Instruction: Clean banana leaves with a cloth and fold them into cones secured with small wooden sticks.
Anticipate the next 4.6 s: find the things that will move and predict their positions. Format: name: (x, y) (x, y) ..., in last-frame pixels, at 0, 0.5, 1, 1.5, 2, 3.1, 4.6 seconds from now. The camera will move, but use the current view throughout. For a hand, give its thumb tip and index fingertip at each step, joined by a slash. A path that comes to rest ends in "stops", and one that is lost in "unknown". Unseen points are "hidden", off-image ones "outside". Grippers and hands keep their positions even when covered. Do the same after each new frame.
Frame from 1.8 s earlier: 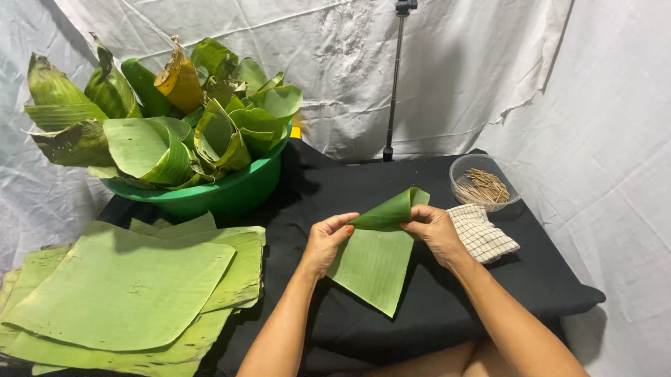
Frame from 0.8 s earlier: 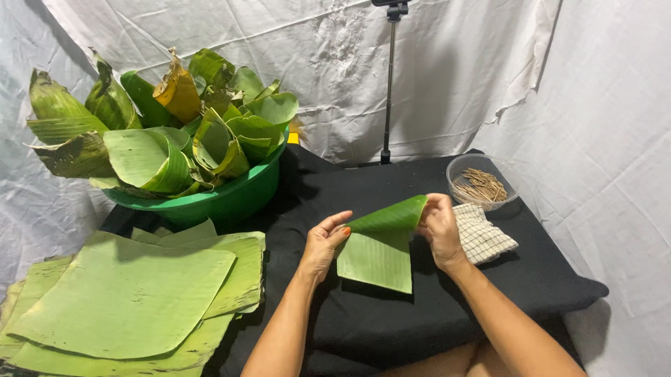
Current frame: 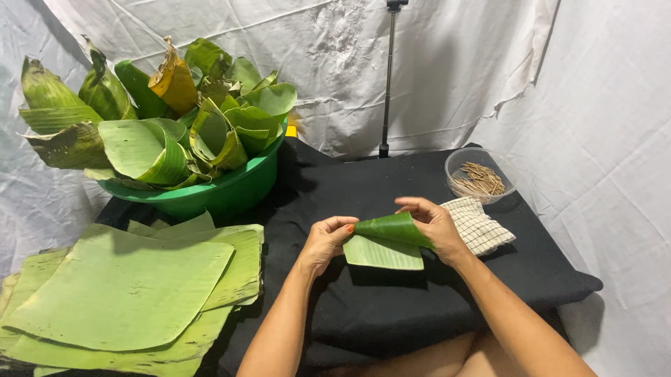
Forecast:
green banana leaf piece: (387, 238) (382, 229) (384, 222) (384, 230) (385, 224) (380, 207) (359, 218)
left hand: (355, 227)/(357, 221) (353, 223)/(353, 216) (356, 228)/(355, 215) (369, 239)/(372, 227) (379, 246)/(382, 225) (374, 240)/(368, 215) (373, 239)/(366, 225)
right hand: (396, 223)/(396, 201) (402, 223)/(400, 212) (408, 215)/(408, 204) (404, 214)/(402, 199) (401, 218)/(399, 206) (372, 224)/(380, 213) (379, 241)/(377, 222)

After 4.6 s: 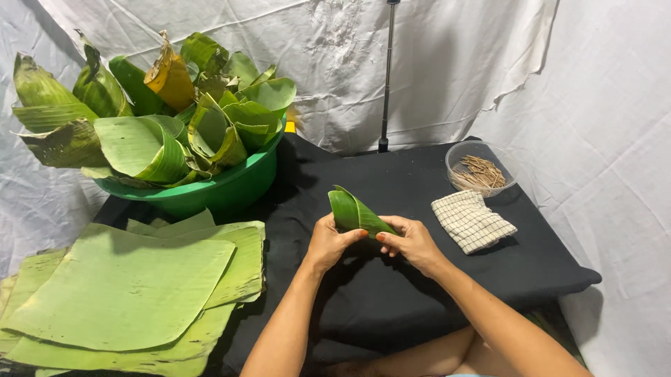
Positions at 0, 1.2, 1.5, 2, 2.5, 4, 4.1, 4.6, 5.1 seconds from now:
green banana leaf piece: (356, 215) (401, 201) (425, 176) (429, 179) (432, 178) (404, 172) (404, 172) (417, 183) (418, 177)
left hand: (371, 236)/(363, 221) (399, 204)/(399, 190) (423, 180)/(422, 165) (424, 181)/(422, 169) (426, 182)/(425, 169) (429, 184)/(432, 175) (428, 184)/(429, 175) (411, 182)/(407, 174) (417, 179)/(414, 171)
right hand: (377, 237)/(374, 218) (434, 203)/(432, 195) (458, 176)/(455, 167) (468, 178)/(464, 179) (466, 194)/(467, 193) (436, 187)/(438, 184) (436, 186)/(437, 183) (432, 192)/(429, 188) (429, 187)/(428, 182)

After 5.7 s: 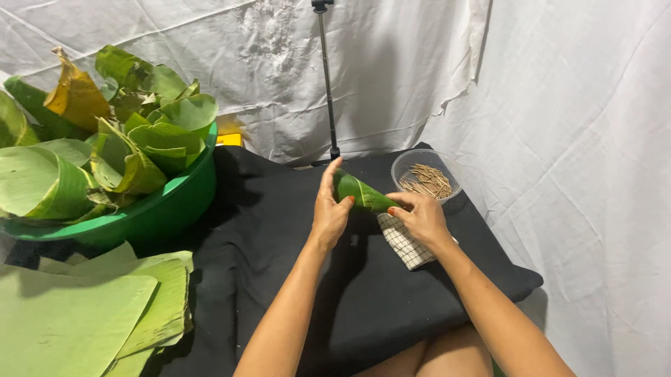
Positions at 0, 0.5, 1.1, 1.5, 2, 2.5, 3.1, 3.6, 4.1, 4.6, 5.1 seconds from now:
green banana leaf piece: (362, 194) (336, 202) (326, 219) (328, 222) (331, 209) (339, 213) (348, 214) (350, 210) (345, 206) (337, 208) (313, 205)
small wooden stick: (367, 202) (341, 210) (333, 219) (327, 225) (323, 215) (327, 228) hidden hidden hidden hidden hidden
left hand: (349, 198)/(338, 155) (322, 200)/(315, 194) (324, 223)/(308, 203) (307, 221)/(314, 208) (313, 229)/(306, 210) (311, 232)/(310, 211) (316, 227)/(314, 215) (325, 231)/(325, 217) (327, 232)/(323, 211) (334, 233)/(325, 211) (324, 227)/(288, 197)
right hand: (390, 210)/(385, 195) (361, 229)/(364, 216) (340, 220)/(344, 211) (350, 215)/(351, 210) (367, 212)/(359, 199) (363, 217)/(363, 192) (370, 212)/(364, 191) (370, 212)/(363, 192) (391, 202)/(357, 189) (360, 224)/(355, 200) (344, 234)/(336, 212)

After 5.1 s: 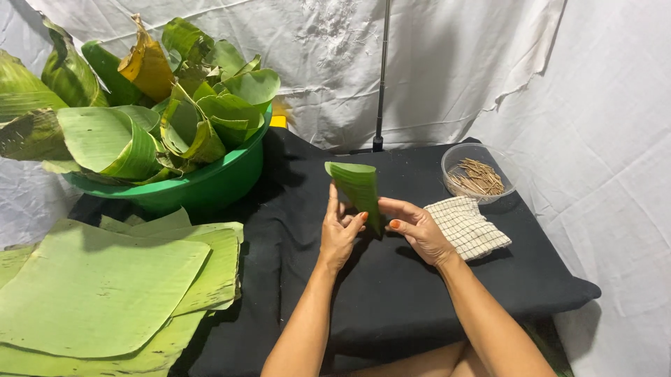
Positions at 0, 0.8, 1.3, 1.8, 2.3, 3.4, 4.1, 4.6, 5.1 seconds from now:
green banana leaf piece: (358, 191) (379, 191) (397, 213) (367, 233) (299, 189) (142, 78) (115, 88) stops
left hand: (366, 214)/(332, 182) (373, 228)/(365, 193) (371, 226)/(372, 208) (320, 222)/(312, 210) (247, 183)/(240, 172) (121, 65)/(118, 70) (140, 115)/(128, 100) (146, 155)/(140, 126) (111, 199)/(102, 178)
right hand: (388, 222)/(380, 200) (404, 210)/(395, 199) (417, 198)/(413, 190) (395, 217)/(381, 203) (336, 169)/(315, 152) (149, 48)/(154, 50) (155, 71)/(169, 55) (195, 130)/(172, 109) (211, 226)/(205, 205)

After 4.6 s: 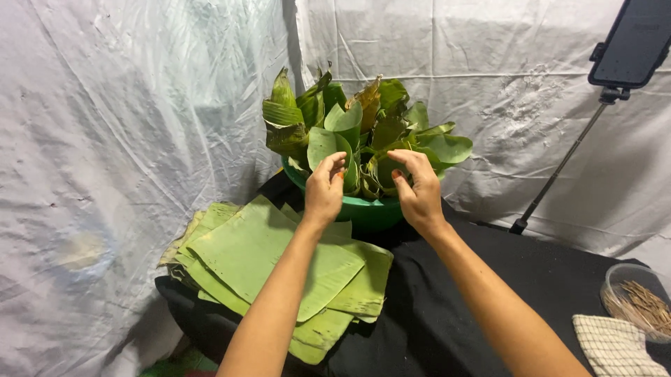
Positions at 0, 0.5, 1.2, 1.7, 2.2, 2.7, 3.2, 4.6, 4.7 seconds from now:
green banana leaf piece: (270, 257) (270, 257) (285, 264) (296, 275) (355, 289) (425, 298) (477, 310) (507, 328) (508, 329)
white checkered cloth: (616, 348) (616, 348) (616, 348) (616, 348) (616, 348) (616, 348) (616, 348) (624, 329) (635, 317)
left hand: (338, 174)/(345, 152) (296, 196)/(297, 179) (220, 250)/(211, 241) (222, 253)/(221, 239) (275, 282)/(284, 269) (342, 298)/(351, 273) (391, 307)/(400, 286) (417, 312)/(413, 318) (418, 310)/(419, 311)
right hand: (394, 170)/(389, 151) (362, 248)/(361, 228) (361, 262)/(362, 248) (378, 258)/(379, 253) (440, 269)/(440, 263) (509, 286)/(509, 281) (563, 300)/(564, 296) (645, 353)/(632, 323) (656, 345)/(644, 312)

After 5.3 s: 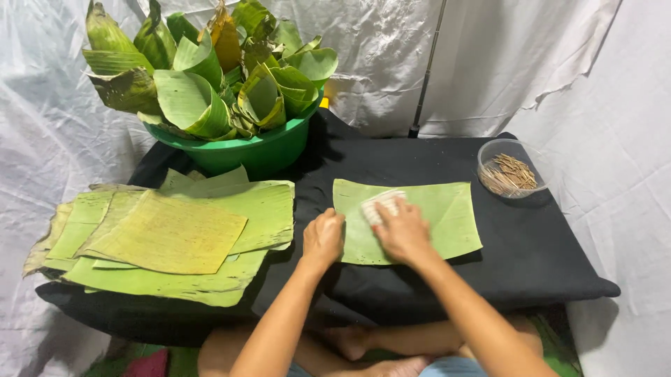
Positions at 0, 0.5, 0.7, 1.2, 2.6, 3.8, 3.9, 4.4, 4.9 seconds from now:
white checkered cloth: (383, 206) (445, 197) (391, 194) (433, 199) (406, 219) (444, 192) (408, 193) (444, 202) (389, 229)
left hand: (339, 227)/(340, 228) (336, 232)/(338, 232) (337, 232)/(343, 229) (336, 230)/(340, 228) (325, 235)/(343, 216) (332, 233)/(344, 221) stops
right hand: (375, 227)/(376, 207) (440, 211)/(440, 194) (385, 212)/(384, 195) (427, 216)/(425, 198) (402, 242)/(400, 218) (437, 208)/(436, 192) (409, 216)/(406, 200) (435, 219)/(436, 200) (471, 213)/(487, 197)

